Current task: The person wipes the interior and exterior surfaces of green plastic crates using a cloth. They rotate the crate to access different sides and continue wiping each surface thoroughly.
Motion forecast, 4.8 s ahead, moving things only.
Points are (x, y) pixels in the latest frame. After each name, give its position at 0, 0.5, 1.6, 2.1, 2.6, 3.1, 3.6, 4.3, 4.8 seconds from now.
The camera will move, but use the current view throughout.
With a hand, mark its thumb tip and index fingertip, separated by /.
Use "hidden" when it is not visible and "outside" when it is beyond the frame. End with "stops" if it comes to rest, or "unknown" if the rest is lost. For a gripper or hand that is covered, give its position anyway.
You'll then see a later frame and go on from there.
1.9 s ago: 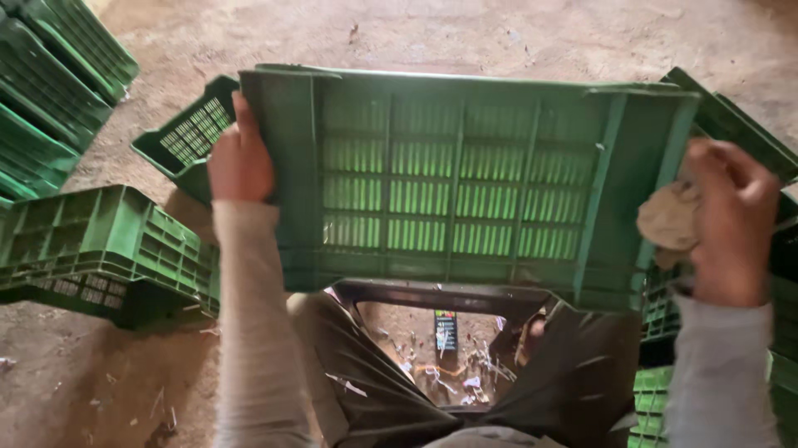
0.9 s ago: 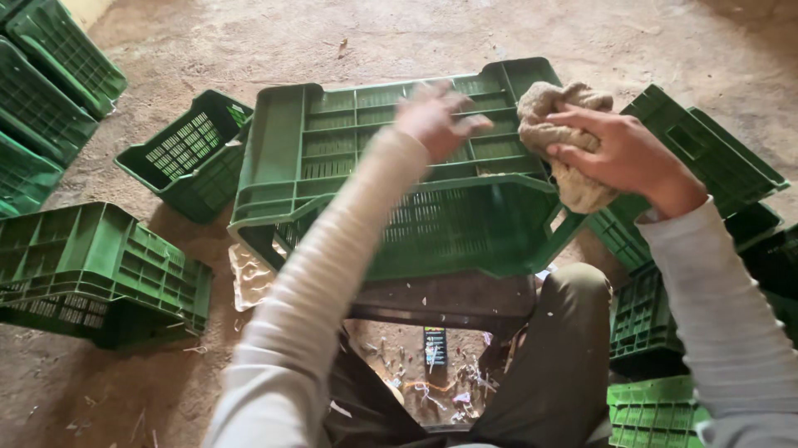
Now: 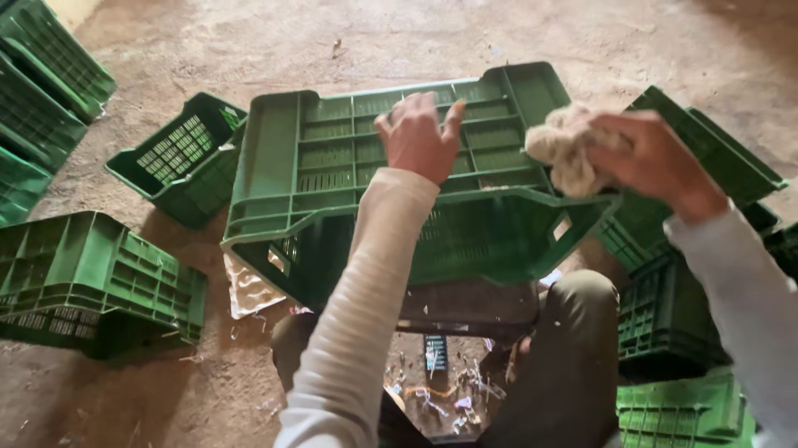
green plastic crate: (418, 184) (409, 188) (418, 183) (418, 180) (428, 185) (436, 187) (446, 167) (451, 176) (458, 175)
beige wiping cloth: (571, 149) (498, 123) (538, 131) (473, 71) (535, 144) (501, 146) (426, 103) (417, 143) (365, 82)
left hand: (463, 111)/(434, 102) (434, 139)/(411, 107) (454, 122)/(417, 74) (450, 93)/(422, 89) (454, 87)/(418, 87) (307, 126)/(280, 111) (328, 141)/(299, 106) (321, 144)/(277, 92) (313, 122)/(275, 92)
right hand: (579, 154)/(570, 130) (464, 116)/(448, 107) (481, 121)/(478, 108) (424, 71)/(431, 60) (482, 162)/(474, 143) (495, 167)/(494, 121) (411, 114)/(399, 78) (391, 164)/(366, 149) (332, 94)/(324, 62)

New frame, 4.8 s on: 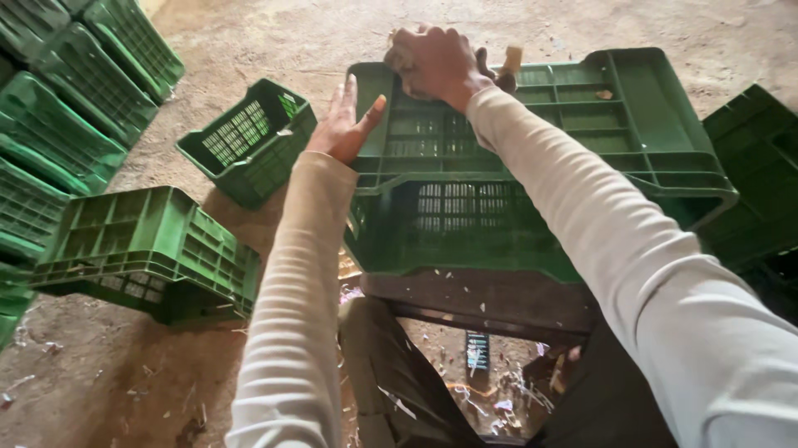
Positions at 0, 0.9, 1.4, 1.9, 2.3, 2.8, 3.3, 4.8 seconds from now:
beige wiping cloth: (436, 65) (430, 119) (421, 71) (421, 120) (405, 63) (432, 125) (513, 145) (464, 139)
left hand: (384, 103)/(346, 73) (316, 74)/(351, 76) (338, 79)/(334, 74) (301, 72)/(335, 63) (338, 84)/(330, 64) (328, 82)/(337, 63) (325, 72)/(339, 66) (317, 81)/(364, 77)
right hand: (403, 76)/(398, 43) (373, 134)/(348, 105) (371, 85)/(362, 67) (366, 151)/(343, 133) (352, 83)/(346, 61) (370, 153)/(355, 138) (510, 163)/(478, 142) (448, 169)/(414, 179)

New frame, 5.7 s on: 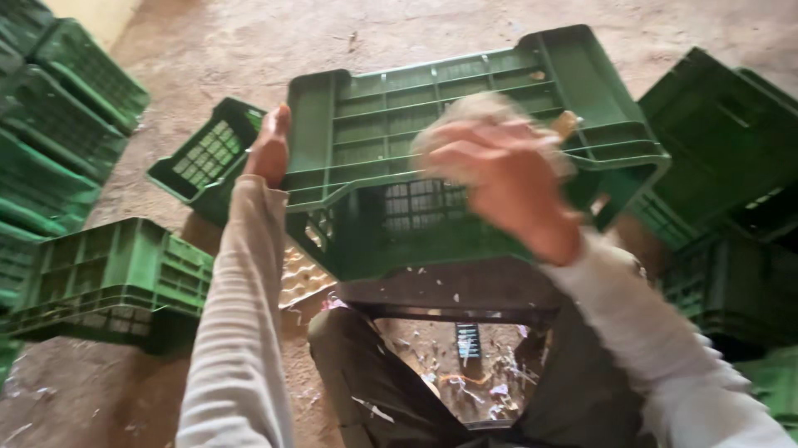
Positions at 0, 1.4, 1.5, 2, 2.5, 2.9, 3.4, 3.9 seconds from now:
green plastic crate: (464, 156) (457, 168) (455, 164) (451, 164) (455, 167) (435, 162) (427, 164) (454, 158)
beige wiping cloth: (480, 127) (565, 43) (547, 48) (523, 40) (487, 110) (486, 98) (517, 55) (481, 100)
left hand: (282, 111)/(287, 110) (323, 140)/(281, 111) (323, 140)/(280, 110) (323, 137)/(272, 109) (320, 134)/(279, 113) (335, 115)/(297, 83) (424, 127)/(401, 92) (392, 96)/(368, 78)
right hand: (469, 162)/(433, 163) (534, 51)/(519, 22) (525, 78)/(516, 59) (491, 71)/(472, 62) (467, 144)/(425, 135) (486, 121)/(446, 98) (480, 59)/(478, 47) (430, 125)/(398, 109)

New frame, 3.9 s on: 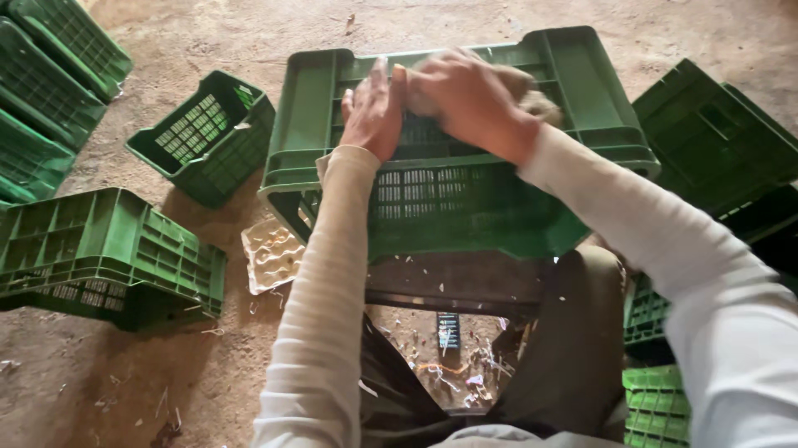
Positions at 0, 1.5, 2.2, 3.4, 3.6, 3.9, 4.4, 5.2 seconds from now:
green plastic crate: (459, 147) (446, 148) (459, 152) (465, 155) (468, 152) (457, 148) (475, 156) (477, 168)
beige wiping cloth: (493, 90) (436, 60) (380, 61) (412, 108) (404, 115) (603, 115) (687, 215) (616, 277)
left hand: (405, 79)/(379, 60) (357, 57)/(322, 45) (330, 84)/(309, 85) (285, 79)/(291, 91) (289, 83)/(290, 96) (324, 100)/(279, 101) (324, 191)/(267, 164) (288, 192)/(267, 171)
right hand: (440, 111)/(410, 92) (415, 73)/(396, 50) (371, 51)/(377, 46) (356, 133)/(336, 123) (380, 144)/(357, 145) (594, 136)/(590, 129) (725, 206)/(740, 196) (626, 221)/(627, 205)

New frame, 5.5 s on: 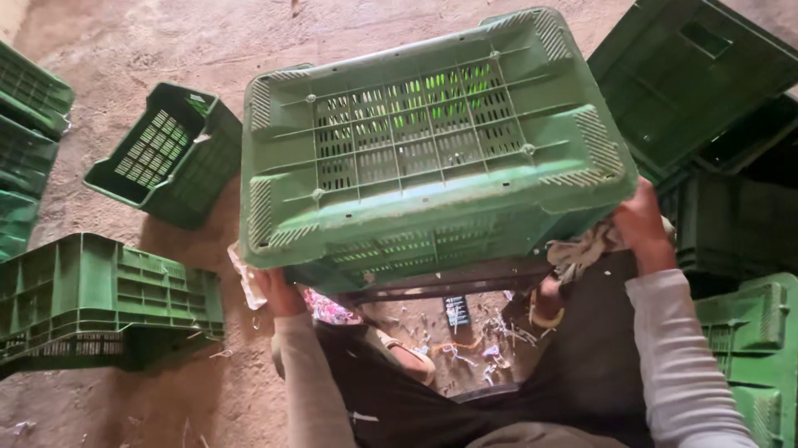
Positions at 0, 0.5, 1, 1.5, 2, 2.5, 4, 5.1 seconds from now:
green plastic crate: (434, 152) (425, 155) (414, 159) (421, 162) (420, 156) (428, 159) (409, 167) (430, 157)
beige wiping cloth: (589, 249) (657, 113) (563, 111) (507, 26) (485, 46) (524, 61) (559, 145) (431, 182)
left hand: (280, 261)/(270, 245) (274, 233)/(274, 200) (492, 139)/(468, 99) (499, 154)/(466, 108) (491, 121)/(436, 91) (482, 112)/(434, 94) (422, 123)/(424, 121) (266, 200)/(259, 167)
right hand: (600, 187)/(596, 168) (651, 133)/(684, 79) (536, 134)/(531, 89) (499, 20)/outside (407, 71)/(400, 44) (520, 51)/(521, 14) (561, 126)/(580, 94) (430, 189)/(418, 156)

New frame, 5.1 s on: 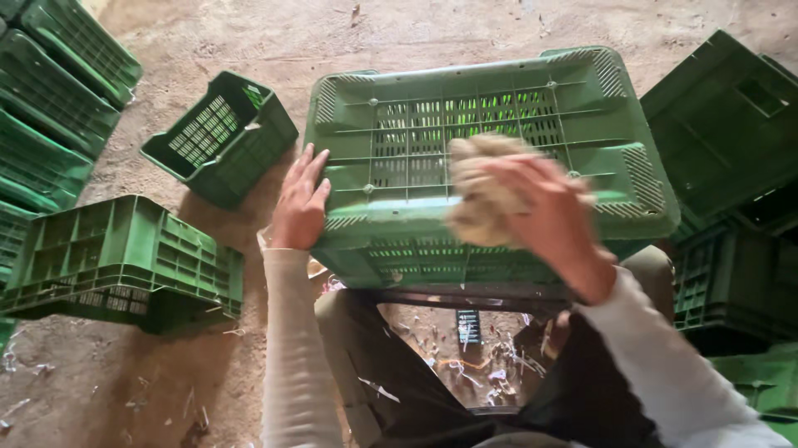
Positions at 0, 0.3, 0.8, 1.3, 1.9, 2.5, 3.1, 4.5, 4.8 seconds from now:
green plastic crate: (486, 168) (485, 173) (481, 167) (481, 174) (491, 164) (471, 167) (484, 155) (475, 177) (469, 171)
beige wiping cloth: (493, 189) (493, 192) (324, 156) (339, 163) (350, 77) (417, 156) (386, 93) (496, 105) (443, 143)
left hand: (325, 186)/(324, 154) (300, 169)/(317, 152) (264, 156)/(294, 146) (259, 168)/(296, 154) (290, 160)/(289, 143) (306, 162)/(274, 143) (359, 160)/(339, 128) (356, 164)/(342, 140) (329, 159)/(314, 139)
right hand: (489, 196)/(485, 163) (465, 201)/(474, 167) (292, 188)/(268, 157) (281, 182)/(285, 154) (314, 67)/(313, 46) (370, 184)/(367, 171) (360, 99)/(344, 84) (455, 95)/(440, 80) (402, 178)/(386, 164)

